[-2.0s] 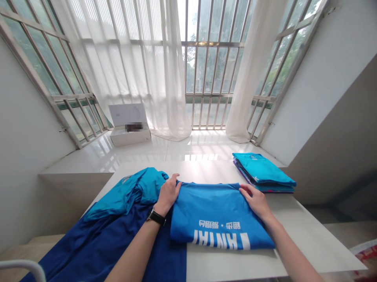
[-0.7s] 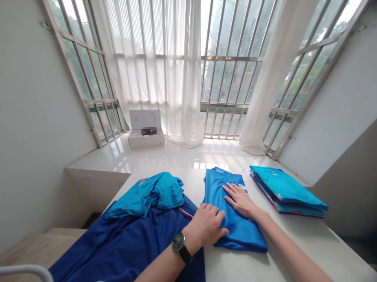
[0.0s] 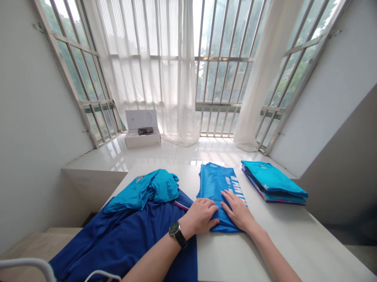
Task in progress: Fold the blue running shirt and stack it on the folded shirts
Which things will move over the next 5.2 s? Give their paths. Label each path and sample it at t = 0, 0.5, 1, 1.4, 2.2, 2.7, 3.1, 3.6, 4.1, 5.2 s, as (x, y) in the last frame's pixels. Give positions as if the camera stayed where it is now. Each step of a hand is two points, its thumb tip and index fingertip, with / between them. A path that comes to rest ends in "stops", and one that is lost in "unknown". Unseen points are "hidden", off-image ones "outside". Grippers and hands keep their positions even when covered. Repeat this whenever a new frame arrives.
left hand: (220, 223)/(219, 211) (211, 222)/(214, 219) (208, 204)/(213, 203) (209, 201)/(212, 202) (218, 236)/(220, 229) (220, 230)/(219, 226) (221, 219)/(219, 218) (216, 211)/(213, 210) (213, 211)/(204, 187) (215, 221)/(207, 219)
right hand: (222, 202)/(221, 192) (227, 201)/(224, 193) (214, 217)/(212, 209) (211, 219)/(211, 209) (224, 196)/(230, 206) (227, 194)/(230, 203) (226, 198)/(226, 202) (224, 202)/(221, 199) (218, 210)/(214, 208) (216, 216)/(219, 222)

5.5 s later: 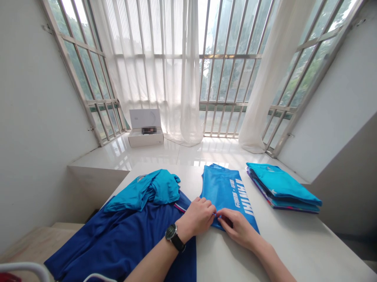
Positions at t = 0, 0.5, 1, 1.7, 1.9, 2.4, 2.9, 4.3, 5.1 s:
blue running shirt with white lettering: (226, 196) (224, 197) (228, 203) (238, 221) (237, 221) (237, 220) (237, 219) (226, 199) (227, 199)
left hand: (214, 214)/(214, 216) (220, 223)/(219, 206) (224, 233)/(222, 215) (232, 252)/(228, 234) (233, 256)/(229, 236) outside/(239, 253) (236, 272)/(236, 255) (215, 214)/(212, 209) (201, 216)/(203, 205)
right hand: (219, 217)/(218, 223) (226, 221)/(225, 206) (235, 232)/(230, 212) (251, 261)/(243, 232) (253, 263)/(243, 233) (253, 262)/(244, 232) (252, 260)/(244, 231) (217, 226)/(218, 214) (246, 215)/(248, 206)

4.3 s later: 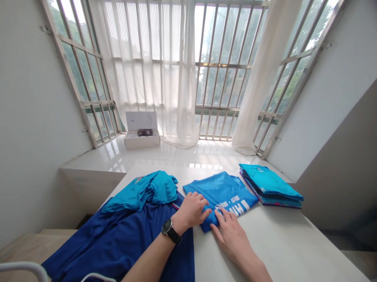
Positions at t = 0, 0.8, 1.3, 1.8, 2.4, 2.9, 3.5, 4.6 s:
blue running shirt with white lettering: (220, 197) (222, 198) (236, 212) (242, 233) (234, 217) (217, 198) (217, 200) (215, 197)
left hand: (211, 211)/(208, 207) (198, 214)/(200, 204) (207, 205)/(205, 200) (217, 214)/(213, 202) (212, 208)/(213, 206) (216, 225)/(213, 216) (213, 219)/(210, 222) (213, 220)/(212, 222)
right hand: (212, 223)/(213, 212) (239, 212)/(240, 204) unknown

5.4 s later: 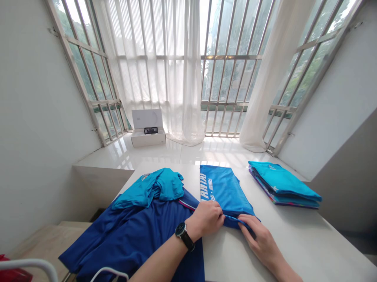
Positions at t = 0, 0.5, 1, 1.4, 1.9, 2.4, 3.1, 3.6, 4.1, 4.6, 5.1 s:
left hand: (224, 217)/(220, 219) (223, 216)/(221, 216) (221, 220)/(228, 221) (218, 220)/(226, 221) (218, 234)/(216, 228) (220, 230)/(222, 223) (215, 218)/(221, 215) (219, 226)/(219, 220) (214, 220)/(216, 218) (214, 221)/(217, 220) (214, 204)/(212, 204)
right hand: (240, 224)/(236, 221) (237, 215)/(238, 219) (250, 216)/(242, 209) (253, 224)/(245, 223) (254, 235)/(251, 233) (255, 235)/(254, 236) (234, 227)/(228, 215) (242, 224)/(234, 218) (263, 232)/(253, 223) (260, 232)/(250, 225) (249, 209)/(247, 212)

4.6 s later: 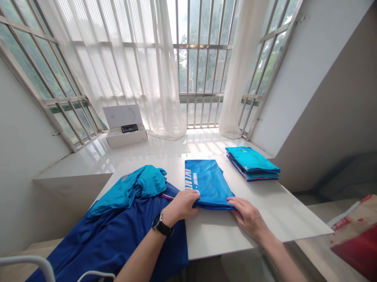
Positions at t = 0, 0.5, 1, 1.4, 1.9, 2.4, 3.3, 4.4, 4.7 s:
blue running shirt with white lettering: (207, 184) (208, 183) (208, 184) (212, 187) (212, 186) (211, 185) (221, 192) (205, 185) (206, 183)
left hand: (196, 207)/(198, 205) (195, 192)/(194, 192) (196, 191)/(190, 196) (198, 191)/(193, 195) (196, 191)/(191, 194) (210, 206)/(209, 192) (223, 225)/(219, 207) (205, 209)/(205, 197) (207, 211)/(208, 203)
right hand: (234, 208)/(227, 203) (226, 190)/(225, 193) (225, 186)/(228, 191) (228, 189)/(230, 192) (227, 189)/(233, 195) (225, 189)/(227, 182) (233, 202)/(233, 199) (210, 173)/(205, 169) (210, 192)/(206, 187)

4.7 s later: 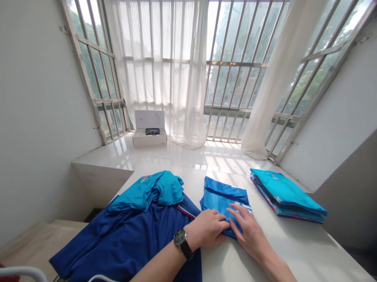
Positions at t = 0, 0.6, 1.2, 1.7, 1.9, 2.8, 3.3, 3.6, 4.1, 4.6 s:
left hand: (226, 238)/(227, 229) (223, 226)/(222, 224) (224, 228)/(220, 215) (217, 210)/(213, 213) (216, 208)/(212, 209) (213, 204)/(206, 206) stops
right hand: (231, 217)/(226, 208) (240, 245)/(238, 222) (251, 228)/(246, 222) (250, 219)/(252, 225) (250, 216)/(251, 220) (251, 217)/(253, 220) (251, 216)/(254, 221) (251, 214)/(253, 220) (253, 217)/(255, 223) (251, 217)/(256, 222)

